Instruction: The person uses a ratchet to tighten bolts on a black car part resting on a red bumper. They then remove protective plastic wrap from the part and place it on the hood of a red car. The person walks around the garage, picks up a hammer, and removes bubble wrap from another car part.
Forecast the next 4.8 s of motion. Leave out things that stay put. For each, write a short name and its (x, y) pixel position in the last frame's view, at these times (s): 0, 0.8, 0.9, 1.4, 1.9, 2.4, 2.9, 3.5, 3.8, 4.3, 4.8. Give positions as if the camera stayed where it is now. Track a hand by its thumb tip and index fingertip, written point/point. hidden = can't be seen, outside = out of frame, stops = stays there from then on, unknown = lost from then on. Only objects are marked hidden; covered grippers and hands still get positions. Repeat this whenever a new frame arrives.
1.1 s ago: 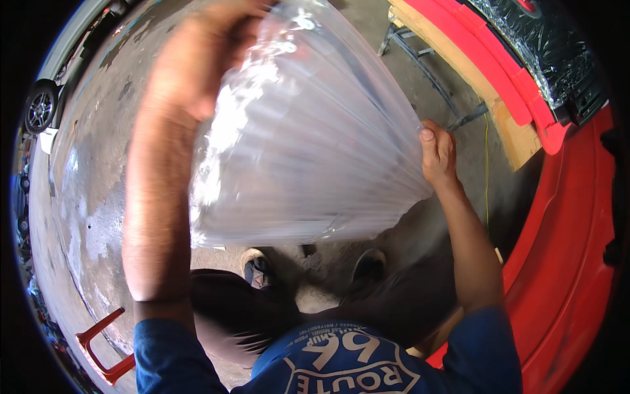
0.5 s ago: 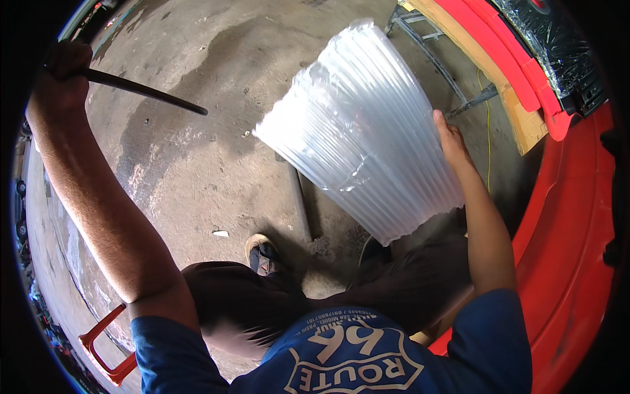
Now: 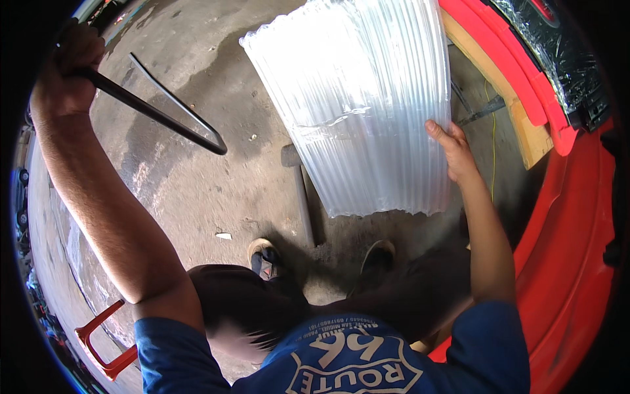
clear air-column bubble wrap: (359, 108) outside hidden hidden hidden hidden hidden hidden hidden hidden hidden
long black trim strip: (198, 96) (273, 115) (266, 176) (102, 351) hidden hidden hidden hidden hidden hidden (81, 54)
right hand: (431, 119)/(425, 118) (403, 218)/(383, 146) (581, 327)/(476, 175) unknown

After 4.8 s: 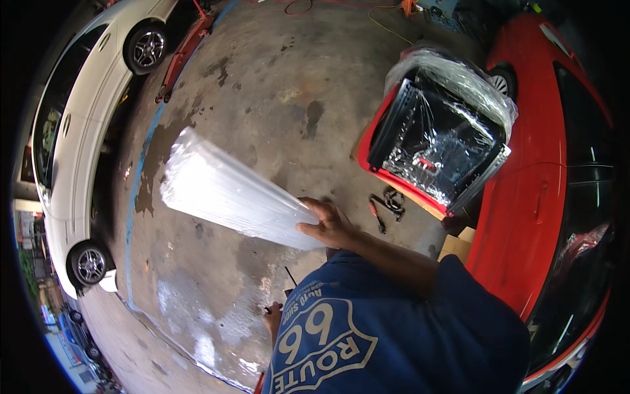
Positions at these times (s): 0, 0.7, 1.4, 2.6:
clear air-column bubble wrap: (236, 197) (246, 44) outside outside
long black trim strip: (290, 277) (261, 146) (250, 66) outside
left hand: (274, 302)/(277, 305) (227, 196)/(232, 204) (254, 62)/(250, 65) outside
right hand: (301, 228)/(297, 204) (276, 71)/(284, 57) (371, 11)/(385, 14) outside

